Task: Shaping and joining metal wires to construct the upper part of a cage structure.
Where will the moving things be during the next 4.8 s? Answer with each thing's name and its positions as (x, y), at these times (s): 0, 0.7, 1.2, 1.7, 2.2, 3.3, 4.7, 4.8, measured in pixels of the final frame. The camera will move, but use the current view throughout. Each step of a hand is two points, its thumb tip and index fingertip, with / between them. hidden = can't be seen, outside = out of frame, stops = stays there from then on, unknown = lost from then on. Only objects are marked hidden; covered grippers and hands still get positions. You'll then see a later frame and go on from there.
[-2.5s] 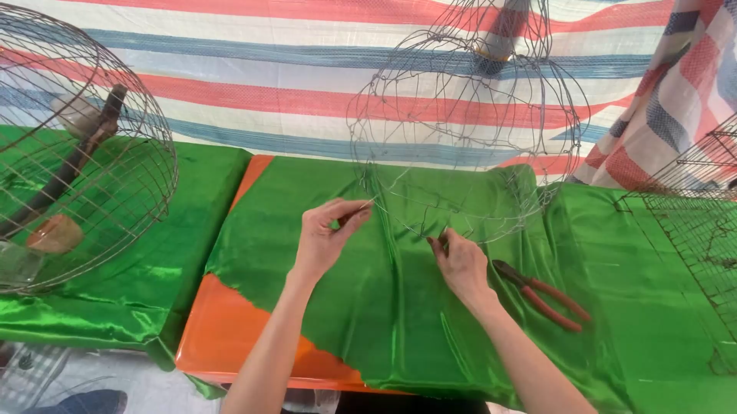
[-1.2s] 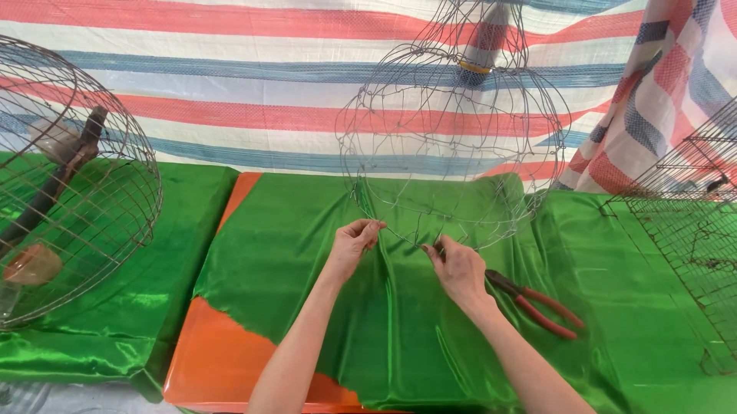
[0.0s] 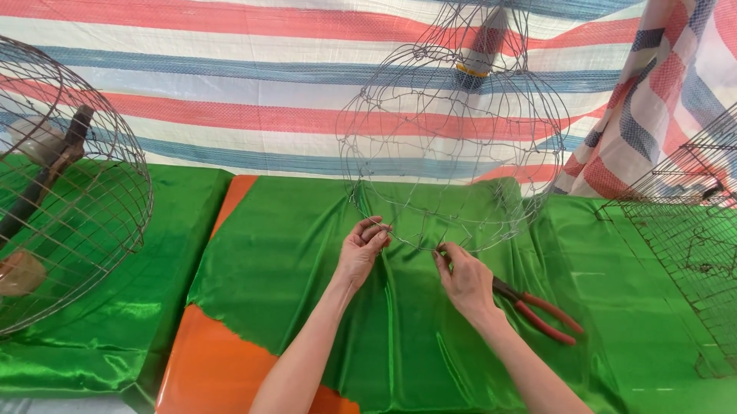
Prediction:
left hand: (386, 234)/(378, 217) (388, 234)/(379, 218) (389, 237)/(378, 221) (390, 237)/(380, 219) (391, 236)/(383, 218) (356, 232)/(361, 218) (488, 100)/(461, 93) (487, 99)/(466, 95)
right hand: (438, 254)/(439, 254) (417, 274)/(419, 263) (394, 233)/(391, 236) (394, 234)/(397, 234) (395, 239)/(398, 238) (400, 241)/(399, 242) (414, 258)/(401, 248) (410, 253)/(401, 245)

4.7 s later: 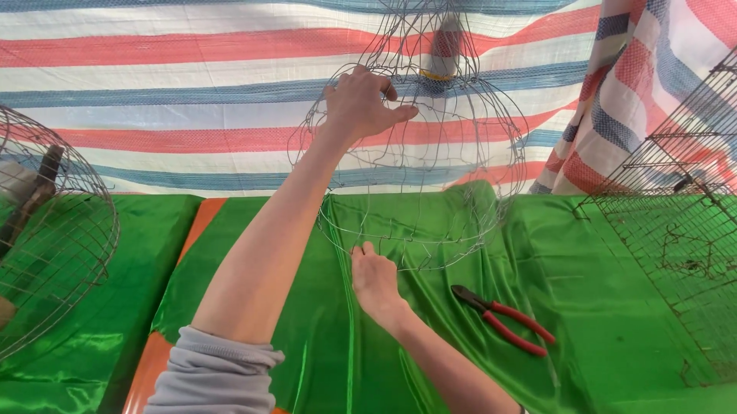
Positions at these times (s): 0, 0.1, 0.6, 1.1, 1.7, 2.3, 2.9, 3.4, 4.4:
dome-shaped silver wire cage frame: (408, 152) (407, 152) (404, 155) (418, 141) (381, 187) stops
left hand: (416, 110)/(391, 104) (416, 109)/(395, 106) (404, 77)/(394, 110) (411, 97)/(407, 140) (379, 135)/(381, 169) (362, 155)/(365, 162) (330, 306)/(343, 308) (352, 271)/(356, 275) (361, 266)/(363, 254)
right hand: (372, 273)/(359, 264) (368, 269)/(359, 261) (371, 273)/(361, 261) (383, 281)/(359, 263) (353, 319)/(336, 303) (351, 325)/(335, 313) (356, 328)/(341, 316) (358, 331)/(344, 312) (354, 322)/(337, 307)

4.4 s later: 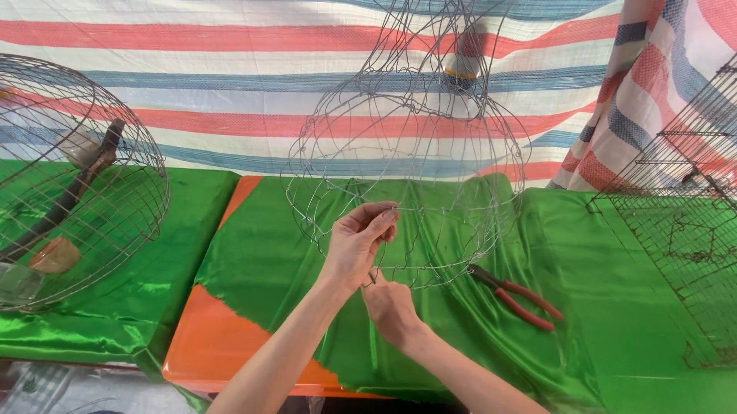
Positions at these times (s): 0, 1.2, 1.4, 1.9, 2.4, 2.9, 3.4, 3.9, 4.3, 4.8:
left hand: (392, 218)/(394, 208) (393, 226)/(393, 221) (394, 225)/(394, 221) (385, 224)/(391, 222) (392, 236)/(392, 227) (397, 233)/(394, 226) (401, 223)/(395, 222) (413, 230)/(410, 216) (379, 215)/(345, 174) (362, 200)/(337, 162)
right hand: (375, 284)/(360, 270) (432, 227)/(424, 215) (431, 227)/(426, 217) (455, 215)/(443, 204) (432, 225)/(424, 210) (397, 220)/(406, 202) (397, 215)/(407, 213) (407, 218)/(411, 218) (401, 222)/(407, 220) (400, 222)/(406, 221)

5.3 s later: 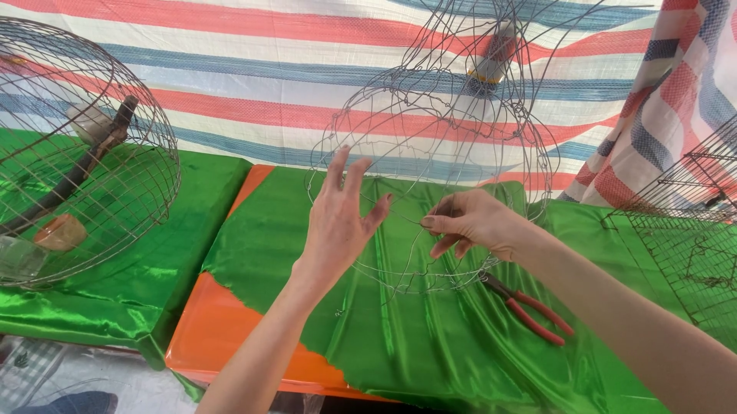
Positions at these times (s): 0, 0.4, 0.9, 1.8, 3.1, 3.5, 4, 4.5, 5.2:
dome-shaped silver wire cage frame: (434, 158) (434, 156) (435, 156) (439, 156) (443, 152) (446, 146) (444, 143) (440, 147) (436, 148)
thin wire piece with curled end: hidden hidden hidden (357, 267) hidden hidden (354, 264) (315, 220) (386, 215)
left hand: (387, 196)/(370, 163) (384, 192)/(370, 160) (390, 195)/(366, 156) (406, 194)/(374, 113) (390, 226)/(384, 199) (364, 293)/(373, 279) (349, 288)/(355, 280) (269, 212)/(258, 218) (390, 211)/(401, 191)
right hand: (425, 224)/(429, 223) (422, 224)/(427, 223) (423, 225)/(428, 224) (428, 218)/(431, 217) (443, 200)/(445, 198) (456, 175)/(457, 174) (457, 168)/(457, 168) (451, 177)/(454, 175) (443, 192)/(444, 187)

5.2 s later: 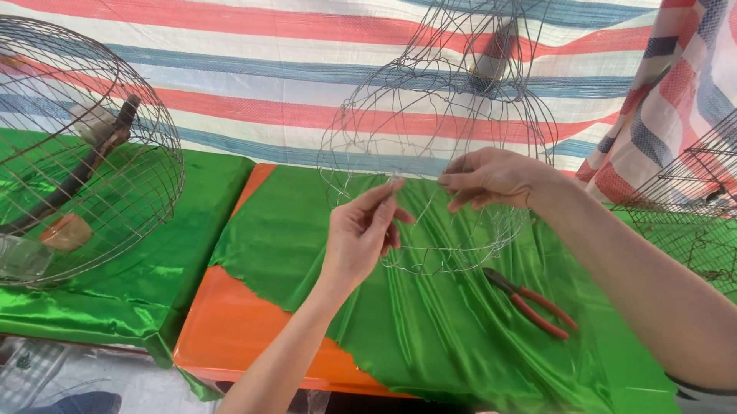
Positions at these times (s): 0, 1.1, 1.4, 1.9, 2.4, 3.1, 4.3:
thin wire piece with curled end: (389, 207) (427, 184) (426, 184) (426, 184) (423, 191) (425, 196) (490, 161)
left hand: (393, 203)/(404, 183) (427, 186)/(441, 172) (423, 185)/(441, 169) (422, 194)/(430, 163) (425, 201)/(415, 175) (430, 165)/(429, 172) (502, 180)/(502, 181)
right hand: (444, 185)/(444, 181) (433, 183)/(438, 183) (432, 182)/(436, 183) (433, 188)/(430, 179) (431, 189)/(429, 178) (426, 196)/(425, 185) (419, 201)/(419, 183)

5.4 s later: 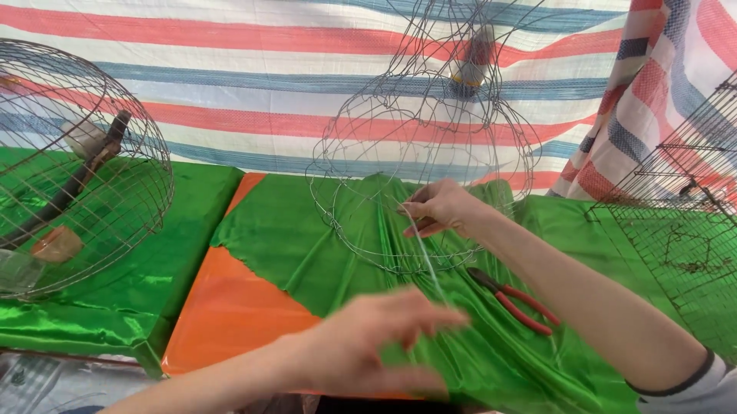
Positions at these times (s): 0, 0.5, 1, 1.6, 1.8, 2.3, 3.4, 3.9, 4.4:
thin wire piece with curled end: (424, 251) (395, 230) (385, 215) (438, 218) (448, 217) (456, 209) (437, 203) (455, 200) (468, 226)
left hand: (437, 389)/(465, 324) (387, 186)/(391, 185) (387, 176)/(393, 177) (389, 198)/(396, 182) (397, 190)/(408, 184) (402, 181)/(416, 179) (401, 197)/(394, 175) (408, 200)/(401, 177) (405, 202)/(408, 175)
right hand: (404, 212)/(404, 210) (393, 204)/(401, 205) (399, 197)/(404, 206) (403, 197)/(407, 205) (403, 195)/(408, 209) (410, 194)/(409, 200) (400, 161)/(393, 179) (419, 159)/(419, 174) (443, 180)/(452, 199)

